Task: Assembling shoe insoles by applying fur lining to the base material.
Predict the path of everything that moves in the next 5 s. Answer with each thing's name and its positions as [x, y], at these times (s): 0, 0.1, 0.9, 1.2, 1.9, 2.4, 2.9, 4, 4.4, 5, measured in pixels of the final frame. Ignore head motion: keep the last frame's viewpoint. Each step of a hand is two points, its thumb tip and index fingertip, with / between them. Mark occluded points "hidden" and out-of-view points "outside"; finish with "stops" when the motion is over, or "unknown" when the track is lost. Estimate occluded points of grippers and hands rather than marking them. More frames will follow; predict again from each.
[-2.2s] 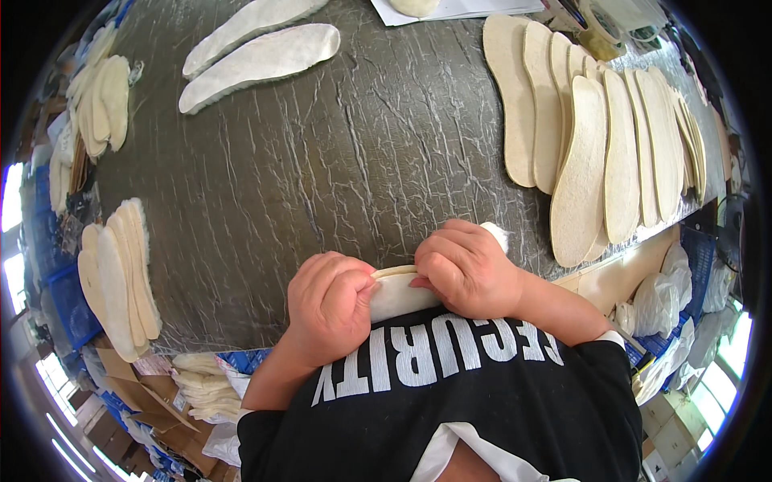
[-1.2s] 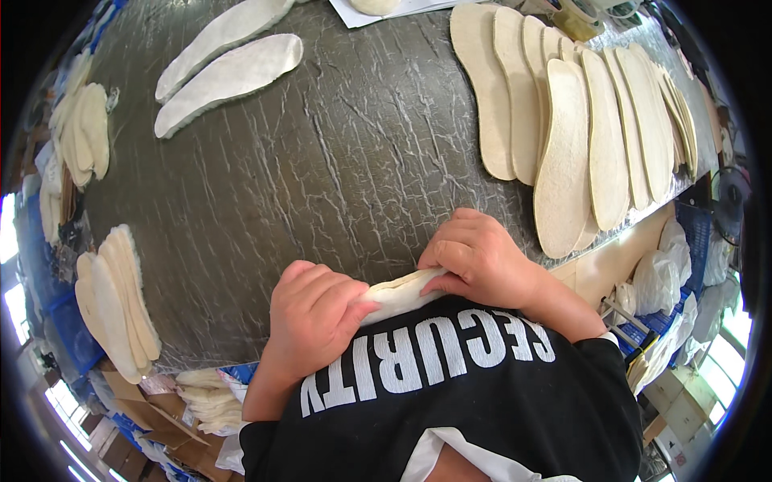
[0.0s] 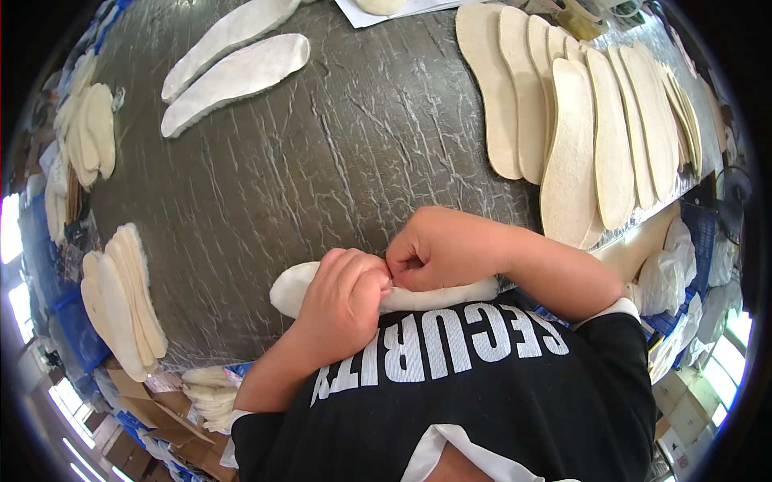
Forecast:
white fur-lined insole: [388, 298] [388, 299] [345, 218] [357, 212] [385, 175] [414, 247] [415, 265] [398, 268] [371, 246] [374, 259]
left hand: [381, 292]/[380, 290] [380, 291]/[381, 290] [336, 212]/[350, 217] [368, 205]/[387, 210] [382, 214]/[370, 205] [356, 226]/[363, 221] [353, 253]/[361, 250] [423, 293]/[450, 275] [417, 275]/[422, 262] [409, 289]/[416, 282]
right hand: [401, 285]/[407, 286] [400, 288]/[409, 291] [492, 161]/[420, 102] [387, 177]/[360, 147] [368, 152]/[394, 86] [369, 207]/[340, 203] [358, 230]/[360, 221] [482, 265]/[420, 249] [467, 279]/[422, 233] [417, 265]/[419, 273]

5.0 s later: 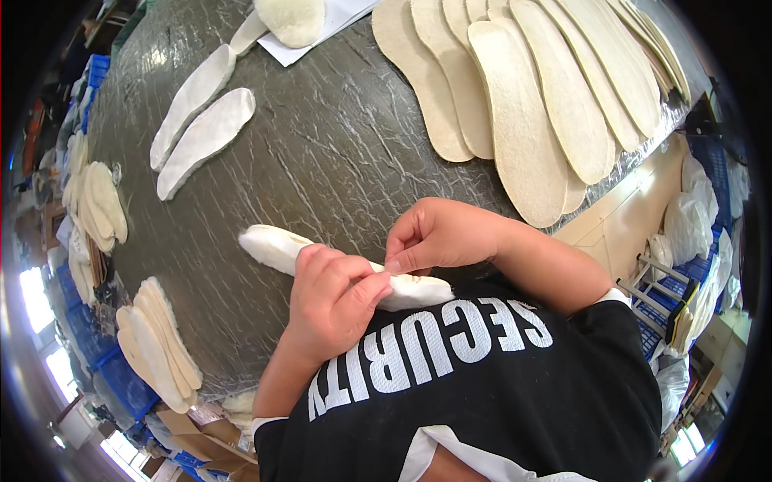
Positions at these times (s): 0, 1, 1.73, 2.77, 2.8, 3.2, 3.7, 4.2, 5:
white fur-lined insole: [344, 271] [343, 283] [353, 290] [351, 286] [351, 285] [357, 281] [361, 282] [352, 279] [369, 274]
left hand: [383, 293]/[384, 285] [370, 292]/[369, 291] [355, 302]/[345, 295] [346, 294]/[344, 282] [348, 295]/[347, 283] [353, 295]/[353, 288] [363, 288]/[357, 292] [328, 288]/[331, 278] [344, 280]/[350, 276]
right hand: [386, 269]/[393, 275] [381, 264]/[393, 265] [409, 297]/[382, 282] [409, 289]/[387, 275] [411, 289]/[386, 275] [405, 289]/[389, 274] [407, 288]/[384, 269] [414, 282]/[392, 265] [370, 265]/[391, 256]

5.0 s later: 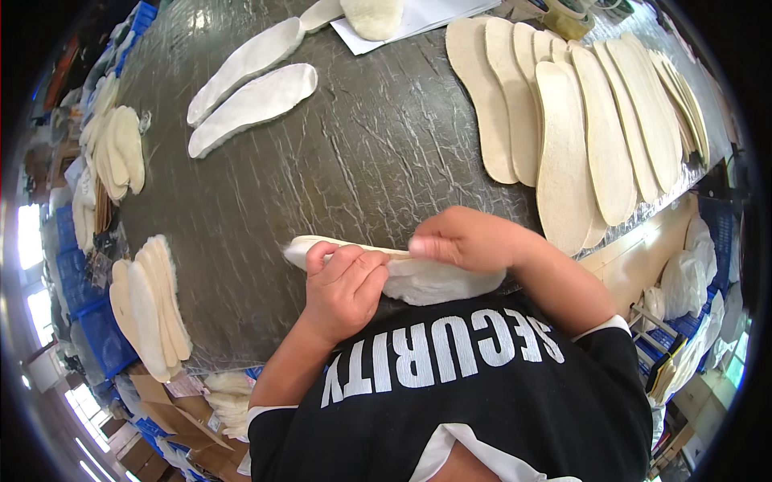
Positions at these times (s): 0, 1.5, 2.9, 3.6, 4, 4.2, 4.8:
white fur-lined insole: [401, 272] [400, 287] [389, 287] [384, 274] [385, 279] [386, 281] [395, 276]
left hand: [372, 274]/[381, 270] [368, 294]/[362, 289] [358, 285]/[352, 287] [347, 283]/[341, 277] [337, 273]/[326, 272] [338, 268]/[326, 271] [340, 276]/[331, 272]
right hand: [407, 263]/[423, 259] [423, 294]/[423, 281] [409, 287]/[415, 278] [399, 283]/[399, 270] [394, 282]/[402, 271] [395, 284]/[401, 272] [375, 279]/[389, 267]

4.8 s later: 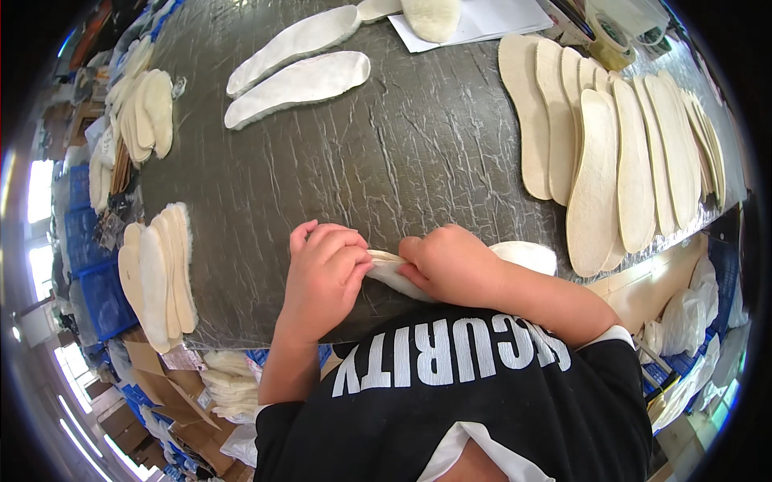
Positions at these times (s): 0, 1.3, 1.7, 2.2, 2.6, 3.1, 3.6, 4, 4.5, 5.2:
white fur-lined insole: [422, 275] [431, 266] [433, 268] [437, 264] [440, 266] [438, 275] [409, 240] [409, 253] [366, 268] [343, 254]
left hand: [367, 268]/[361, 263] [383, 257]/[370, 251] [385, 250]/[376, 246] [392, 247]/[383, 248] [386, 238]/[377, 242] [379, 259]/[375, 237] [336, 219]/[348, 217] [343, 263]/[321, 217] [306, 285]/[286, 274] [324, 295]/[309, 201]
right hand: [402, 275]/[416, 265] [427, 257]/[417, 247] [426, 257]/[419, 248] [427, 244]/[428, 237] [427, 256]/[426, 246] [438, 266]/[419, 257] [413, 218]/[417, 216] [399, 243]/[394, 264] [419, 313]/[392, 263] [371, 283]/[381, 271]

